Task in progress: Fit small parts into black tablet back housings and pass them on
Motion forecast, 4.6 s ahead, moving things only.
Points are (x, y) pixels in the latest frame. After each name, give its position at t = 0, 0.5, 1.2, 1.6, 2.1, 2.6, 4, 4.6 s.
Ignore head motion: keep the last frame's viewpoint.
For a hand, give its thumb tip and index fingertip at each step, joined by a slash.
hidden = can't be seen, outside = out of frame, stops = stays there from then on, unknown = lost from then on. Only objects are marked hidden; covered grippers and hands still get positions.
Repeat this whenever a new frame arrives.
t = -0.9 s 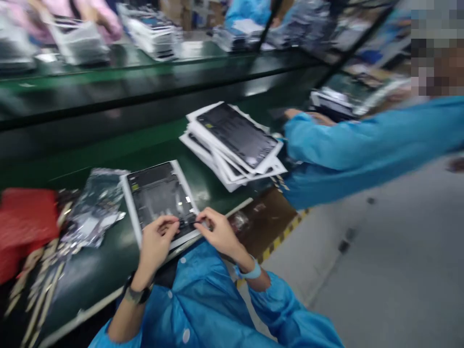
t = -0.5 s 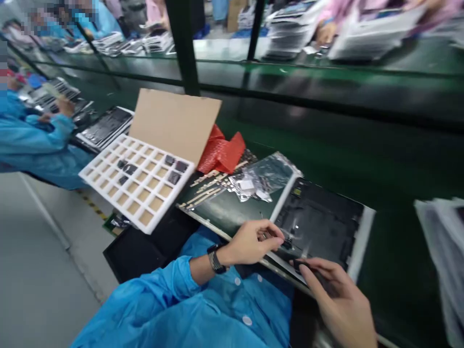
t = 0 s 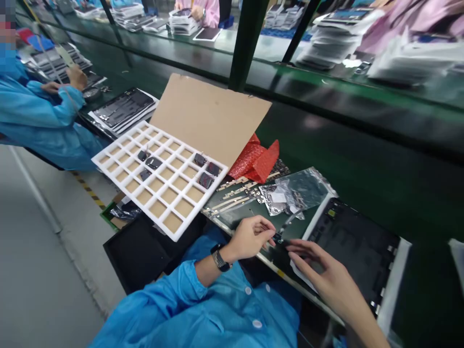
small circuit board with flex cable: (278, 238) (271, 230) (287, 217) (302, 224) (308, 226) (310, 227) (318, 232) (317, 240)
small black speaker module: (290, 247) (291, 245) (293, 240) (311, 249) (316, 253) (318, 253) (350, 261) (351, 266)
left hand: (282, 231)/(272, 231) (277, 227)/(268, 226) (291, 216)/(281, 209) (306, 222)/(293, 214) (316, 226)/(300, 215) (318, 226)/(302, 216) (326, 233)/(309, 223) (316, 238)/(315, 233)
right hand: (286, 250)/(285, 242) (298, 224)/(293, 219) (303, 246)/(290, 235) (322, 255)/(307, 246) (326, 256)/(312, 245) (321, 261)/(313, 243) (365, 263)/(333, 260) (370, 271)/(338, 250)

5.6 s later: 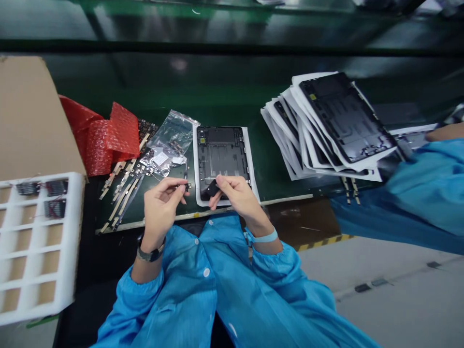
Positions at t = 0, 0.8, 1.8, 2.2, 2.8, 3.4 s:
small circuit board with flex cable: (186, 186) (188, 182) (206, 182) (202, 185) (186, 203) (175, 204)
small black speaker module: (213, 189) (211, 191) (221, 196) (210, 195) (210, 206) (199, 196)
left hand: (188, 184)/(188, 183) (188, 180)/(188, 178) (209, 182)/(200, 169) (207, 189)/(198, 171) (189, 209)/(183, 200) (178, 210)/(174, 202)
right hand: (215, 175)/(213, 196) (216, 187)/(207, 181) (224, 199)/(221, 187) (215, 199)/(213, 196) (204, 215)/(200, 199) (198, 198)/(195, 186)

